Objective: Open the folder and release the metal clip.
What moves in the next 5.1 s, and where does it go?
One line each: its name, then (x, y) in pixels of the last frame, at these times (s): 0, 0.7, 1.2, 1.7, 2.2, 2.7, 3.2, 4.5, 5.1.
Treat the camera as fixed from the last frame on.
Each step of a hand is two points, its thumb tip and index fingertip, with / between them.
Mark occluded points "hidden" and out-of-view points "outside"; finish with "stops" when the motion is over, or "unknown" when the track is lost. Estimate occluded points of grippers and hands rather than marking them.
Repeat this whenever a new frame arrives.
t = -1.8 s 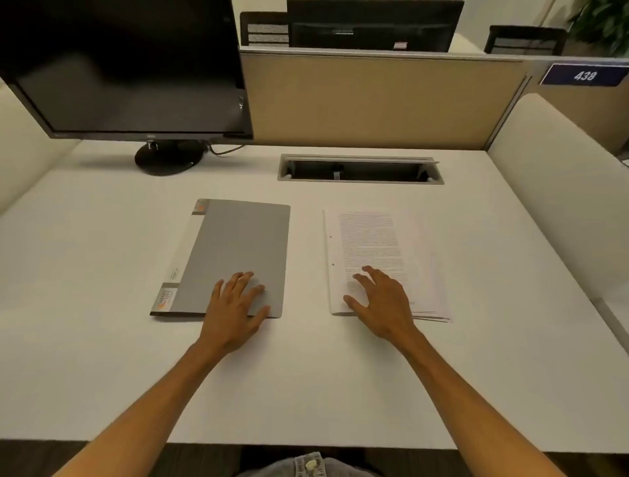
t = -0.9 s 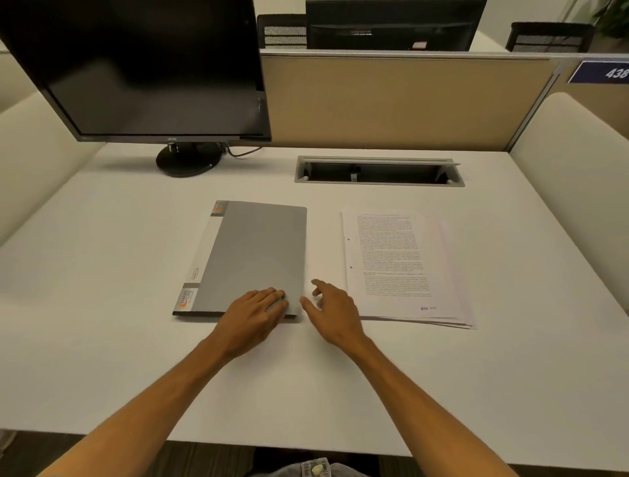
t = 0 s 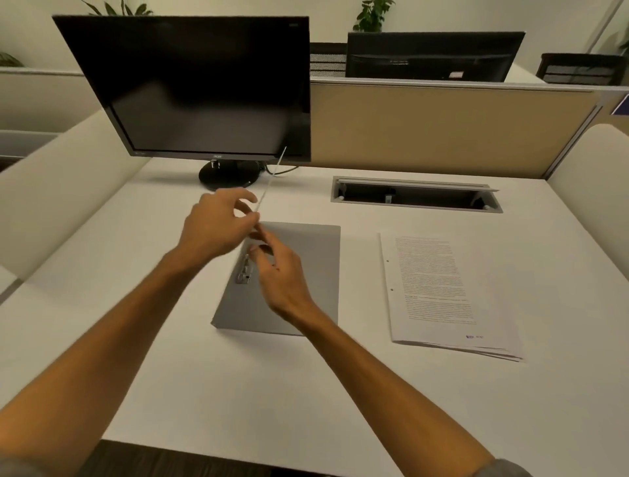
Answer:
gray folder with metal clip: (278, 272) (229, 266) (249, 271) stops
left hand: (261, 210)/(257, 197) (137, 210)/(126, 213) (166, 266)/(134, 256) (211, 289)/(194, 280) (252, 292)/(244, 280) (251, 292)/(247, 280) (250, 294)/(246, 277) (250, 293)/(245, 276) (248, 292)/(244, 283)
right hand: (251, 242)/(253, 223) (253, 320)/(272, 294) (287, 330)/(296, 298) (286, 325)/(299, 301) (269, 291)/(275, 275) (263, 280)/(271, 270) (263, 281)/(270, 267) (275, 232)/(275, 240) (274, 233)/(280, 228)

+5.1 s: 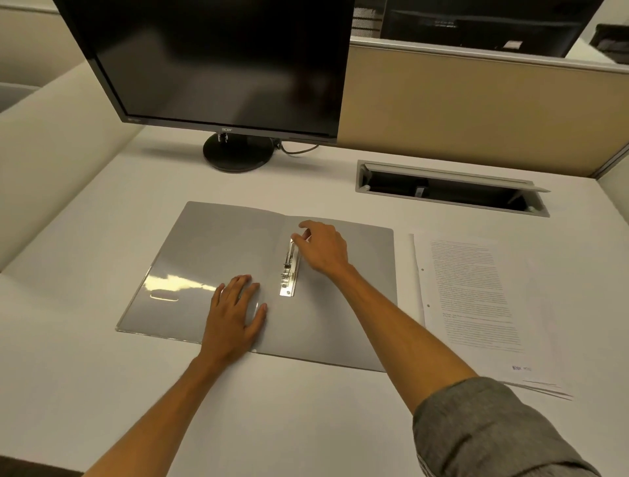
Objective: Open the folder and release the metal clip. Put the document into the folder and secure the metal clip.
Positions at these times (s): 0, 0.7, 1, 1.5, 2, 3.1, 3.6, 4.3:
stack of printed white paper: (482, 307) (482, 307) (482, 307) (482, 307) (483, 307) (487, 306) (493, 295) (537, 252)
left hand: (264, 303)/(257, 288) (334, 309)/(323, 288) (391, 320)/(372, 296) (446, 327)/(412, 314) (469, 335)/(426, 309) (473, 335)/(432, 305) (469, 303)/(424, 287) (513, 251)/(504, 235)
right hand: (295, 233)/(301, 225) (413, 281)/(415, 266) (475, 304)/(477, 289) (535, 338)/(552, 327) (531, 335)/(560, 345) (538, 324)/(537, 324) (554, 316)/(552, 301) (595, 297)/(602, 269)

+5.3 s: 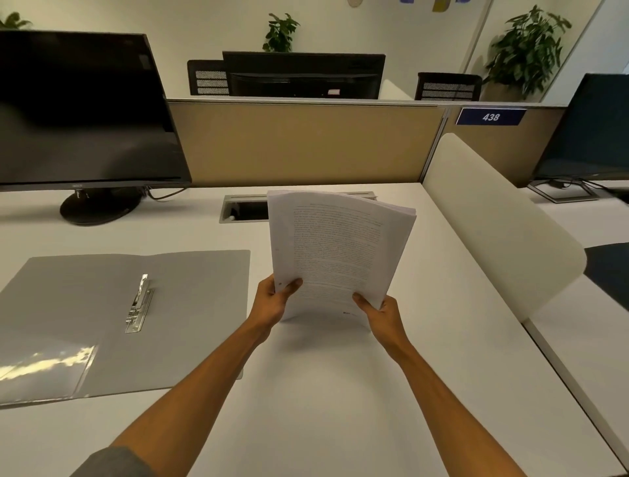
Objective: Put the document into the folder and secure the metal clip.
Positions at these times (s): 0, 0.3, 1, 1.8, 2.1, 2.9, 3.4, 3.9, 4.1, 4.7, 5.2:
stack of printed white paper: (334, 256) (325, 258) (284, 286) (204, 306) (194, 305) (185, 310) stops
left hand: (300, 277)/(297, 264) (294, 272)/(292, 263) (253, 298)/(254, 289) (125, 309)/(125, 313) (115, 303)/(115, 306) (132, 282)/(134, 267) (140, 280)/(146, 273) (139, 280)/(145, 272) (140, 279)/(148, 275) (128, 275)/(135, 274) (118, 306)/(123, 301)
right hand: (355, 293)/(357, 283) (351, 289)/(351, 279) (324, 288)/(318, 283) (240, 301)/(246, 292) (231, 301)/(234, 294) (220, 303)/(233, 292) (222, 305)/(228, 296) (225, 303)/(234, 304) (226, 310)/(232, 303) (230, 311)/(239, 294) (231, 313)/(235, 311)

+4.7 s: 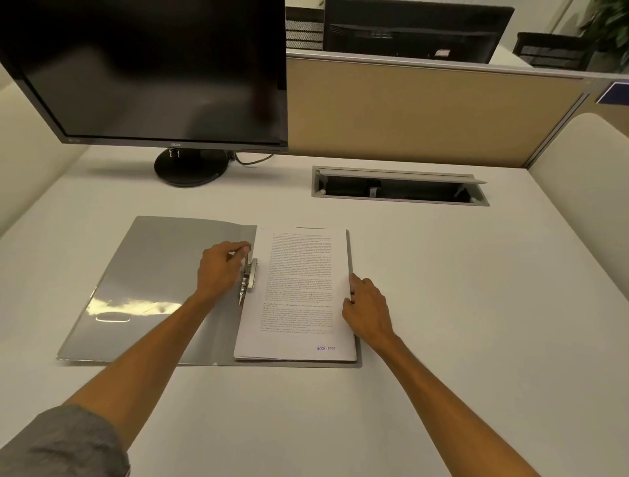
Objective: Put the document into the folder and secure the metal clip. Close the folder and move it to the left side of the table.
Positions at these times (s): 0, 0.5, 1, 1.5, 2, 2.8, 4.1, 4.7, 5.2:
gray folder with metal clip: (223, 290) (223, 290) (223, 290) (223, 290) (223, 290) (223, 290) (226, 292) (232, 293) (282, 300)
left hand: (245, 248)/(248, 246) (241, 279)/(243, 273) (233, 290)/(235, 285) (235, 293)/(229, 285) (239, 295)/(226, 281) (240, 299)/(226, 282) (114, 300)/(77, 307) (81, 258)/(76, 245) (254, 249)/(262, 244)
right hand: (344, 295)/(349, 278) (345, 297)/(345, 295) (327, 300)/(321, 297) (243, 309)/(240, 283) (239, 312)/(238, 293) (242, 314)/(240, 298) (232, 314)/(233, 296) (228, 298)/(230, 278) (291, 255)/(290, 237)

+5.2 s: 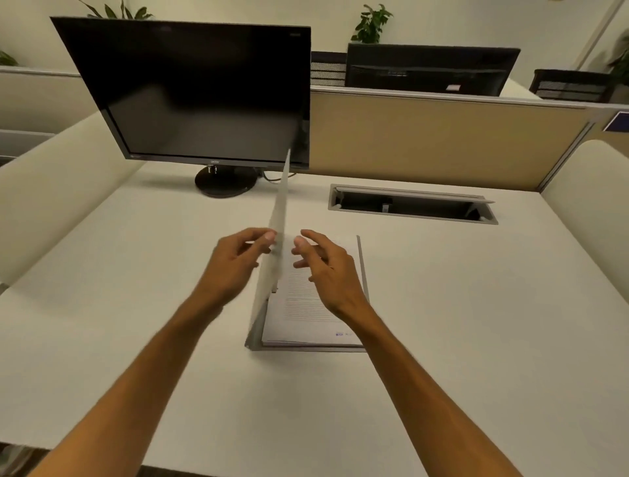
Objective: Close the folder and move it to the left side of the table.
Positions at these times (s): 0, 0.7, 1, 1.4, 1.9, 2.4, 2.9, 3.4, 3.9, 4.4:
gray folder with metal clip: (290, 279) (324, 283) (322, 288) (320, 287) (319, 280) (313, 258) (235, 246) (160, 238) (135, 247) (120, 248)
left hand: (269, 233)/(277, 232) (312, 308)/(305, 299) (292, 309)/(280, 302) (285, 298)/(261, 304) (282, 289)/(264, 283) (245, 263)/(263, 270) (197, 287)/(176, 278) (115, 272)/(74, 265) (92, 278)/(50, 275) (75, 278)/(39, 275)
right hand: (299, 239)/(300, 228) (360, 309)/(371, 288) (354, 326)/(362, 305) (356, 325)/(363, 305) (362, 301)/(384, 287) (355, 264)/(352, 260) (277, 254)/(284, 242) (190, 246)/(209, 232) (159, 259)/(189, 241) (154, 263)/(163, 238)

